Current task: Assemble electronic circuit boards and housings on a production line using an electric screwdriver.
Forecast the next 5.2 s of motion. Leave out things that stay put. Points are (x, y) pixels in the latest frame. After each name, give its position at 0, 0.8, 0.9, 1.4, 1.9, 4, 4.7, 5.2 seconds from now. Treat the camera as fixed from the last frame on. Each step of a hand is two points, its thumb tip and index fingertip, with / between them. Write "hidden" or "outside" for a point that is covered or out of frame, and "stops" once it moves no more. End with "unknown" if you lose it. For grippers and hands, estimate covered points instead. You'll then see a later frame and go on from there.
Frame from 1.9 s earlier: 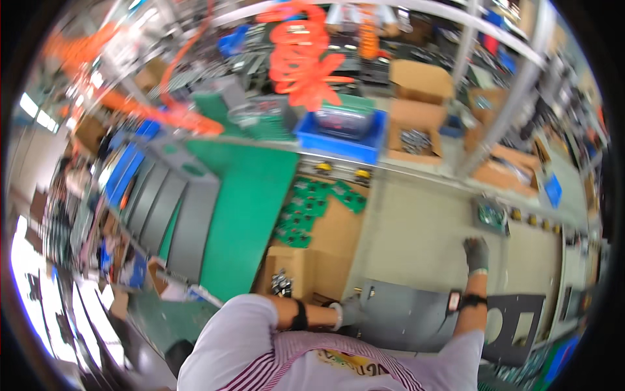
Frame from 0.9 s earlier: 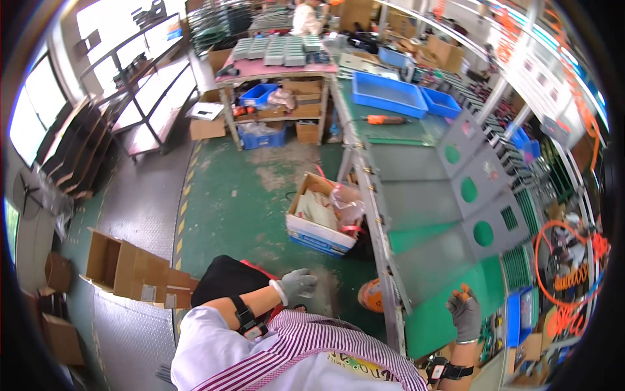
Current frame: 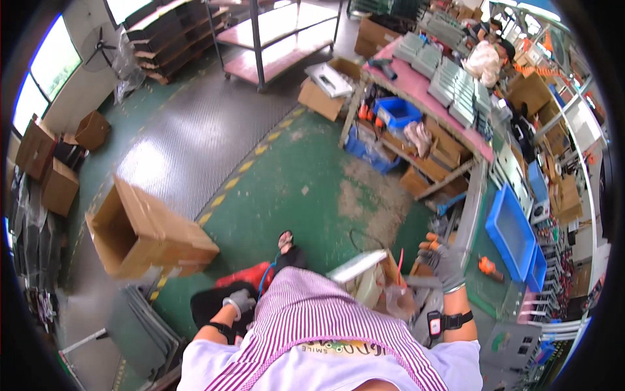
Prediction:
black module with heat sink and white wires: hidden outside outside outside outside outside (224, 21) (243, 1)
left hand: (254, 300)/(248, 295) (248, 119)/(245, 120) (242, 109)/(239, 111) (231, 49)/(230, 51) outside (234, 7)/(235, 9) (222, 1)/(222, 4) (227, 31)/(226, 32)
right hand: (436, 245)/(431, 237) (340, 107)/(339, 107) (327, 87)/(325, 88) (285, 41)/(284, 45) (283, 16)/(283, 21) (270, 24)/(266, 29) (310, 41)/(309, 45) (349, 45)/(346, 48)

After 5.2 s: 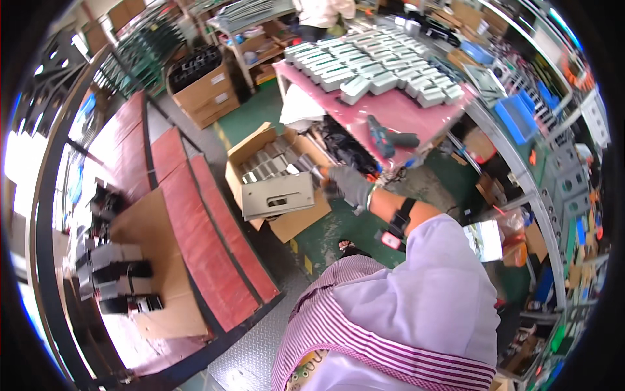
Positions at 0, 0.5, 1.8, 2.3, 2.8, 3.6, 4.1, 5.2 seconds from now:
black module with heat sink and white wires: (127, 303) (130, 300) (401, 233) (538, 256) (577, 262) (590, 270) hidden (585, 270)
silver box module with circuit board: (355, 89) (355, 89) (531, 288) (537, 333) (542, 346) (571, 320) (578, 301) (580, 280)
left hand: (229, 367)/(223, 364) (278, 320)/(272, 319) (418, 235)/(416, 227) (552, 254)/(550, 253) (582, 255)/(581, 255) (594, 263)/(594, 264) unknown
right hand: (325, 169)/(324, 175) (358, 101)/(357, 108) (529, 292)/(526, 279) (532, 334)/(533, 329) (536, 350)/(535, 348) (569, 322)/(568, 319) (577, 302)/(575, 300) (578, 281)/(576, 281)

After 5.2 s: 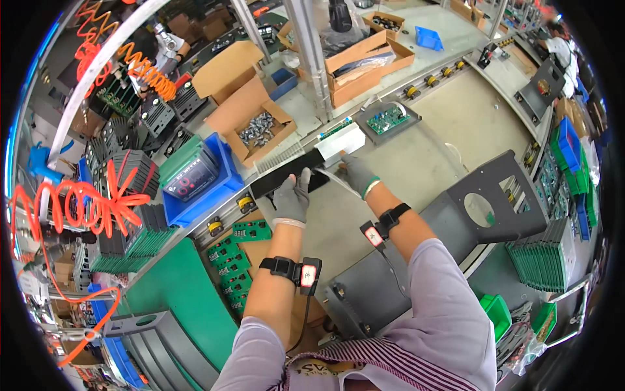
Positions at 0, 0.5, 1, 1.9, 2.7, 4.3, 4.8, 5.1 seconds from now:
black module with heat sink and white wires: (287, 171) (455, 83) stops
silver box module with circuit board: (340, 140) (478, 73) stops
beige conveyor pallet: (391, 200) (391, 200) (367, 212) (503, 123) stops
dark green conveyor pallet: (470, 379) (470, 379) (470, 379) (470, 379) (470, 379) outside outside (477, 390)
left hand: (289, 176)/(283, 172) (244, 244)/(256, 239) (233, 363)/(236, 356) (290, 374)/(292, 365) outside (493, 385)/(484, 387) outside outside
right hand: (340, 152)/(339, 157) (345, 281)/(340, 263) (327, 310)/(328, 295) (353, 286)/(354, 267) outside outside outside outside

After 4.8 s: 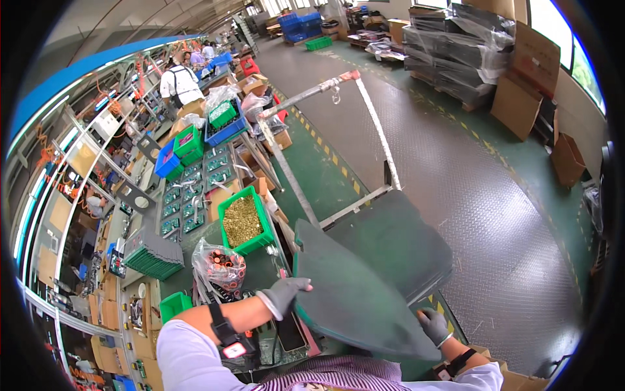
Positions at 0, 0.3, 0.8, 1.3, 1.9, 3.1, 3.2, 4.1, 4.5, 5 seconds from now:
dark green conveyor pallet: (356, 293) (336, 294) (179, 343) (118, 335) (133, 345) (148, 336) (149, 338) (143, 343) (142, 346) (143, 328)
left hand: (309, 286)/(315, 285) (298, 287)/(302, 289) (163, 385)/(168, 367) outside outside (191, 388)/(183, 379) (190, 388)/(184, 379) (180, 382)/(178, 377) outside outside
right hand: (420, 314)/(418, 315) (407, 352)/(409, 354) (401, 309)/(388, 304) (155, 205)/(170, 203) (130, 269)/(137, 265) (142, 296)/(143, 296) (148, 269)/(150, 272) (167, 245)/(170, 244) (156, 338)/(152, 334) (179, 381)/(169, 374)

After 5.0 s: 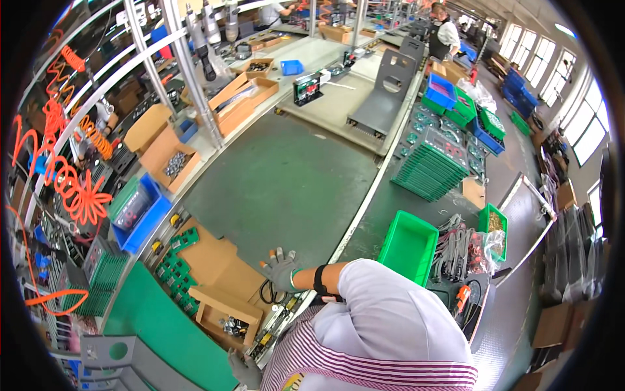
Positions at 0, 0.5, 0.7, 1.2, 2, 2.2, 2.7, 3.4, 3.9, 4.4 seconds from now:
dark green conveyor pallet: (288, 186) (303, 168) (311, 155) (328, 128) (305, 160) (300, 168) stops
small green circuit board: hidden hidden hidden (185, 233) (185, 233) (187, 234) (175, 228) (409, 249) (364, 280) (358, 281)
gray and green welder control panel: (447, 149) (447, 149) (447, 149) (447, 149) (447, 149) (447, 149) (447, 149) (434, 147) (432, 145) (444, 133)
left hand: (249, 355)/(233, 349) (251, 341)/(242, 333) (254, 344)/(244, 336) (252, 336)/(241, 328) (180, 255)/(179, 243) (187, 254)/(180, 236) (171, 232)/(166, 222) (325, 251)/(324, 233) (297, 271)/(309, 275) (306, 271)/(314, 263)
right hand: (277, 284)/(264, 261) (302, 252)/(288, 228) unknown

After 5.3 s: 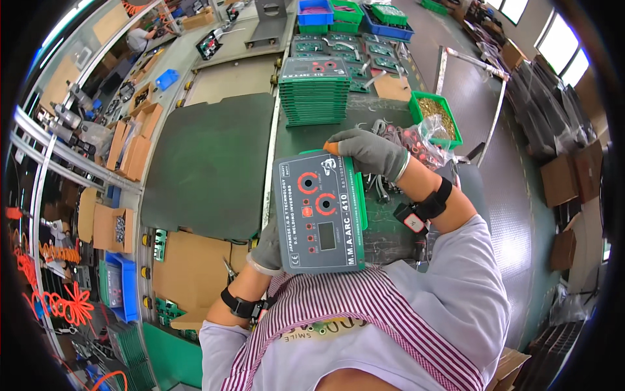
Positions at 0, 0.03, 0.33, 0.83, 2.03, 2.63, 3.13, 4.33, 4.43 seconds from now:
gray and green welder control panel: (318, 211) (319, 211) (321, 214) (325, 214) (329, 173) (330, 166) stops
gray and green welder control panel: (314, 68) (314, 68) (314, 68) (314, 68) (314, 69) (273, 51) (218, 247) (255, 230) (280, 226)
left hand: (309, 237)/(315, 214) (311, 236)/(317, 213) (308, 235)/(312, 212) (294, 209)/(312, 197) (326, 196)/(326, 173) (151, 300)/(150, 299) (166, 254)/(160, 250) (234, 227)/(241, 211) (260, 227)/(268, 209)
right hand: (330, 145)/(324, 154) (331, 146)/(324, 154) (333, 153)/(328, 160) (340, 156)/(336, 159) (337, 80)/(352, 88) (326, 22)/(319, 24) (285, 176)/(288, 176) (286, 166)/(275, 170) (306, 164)/(296, 166)

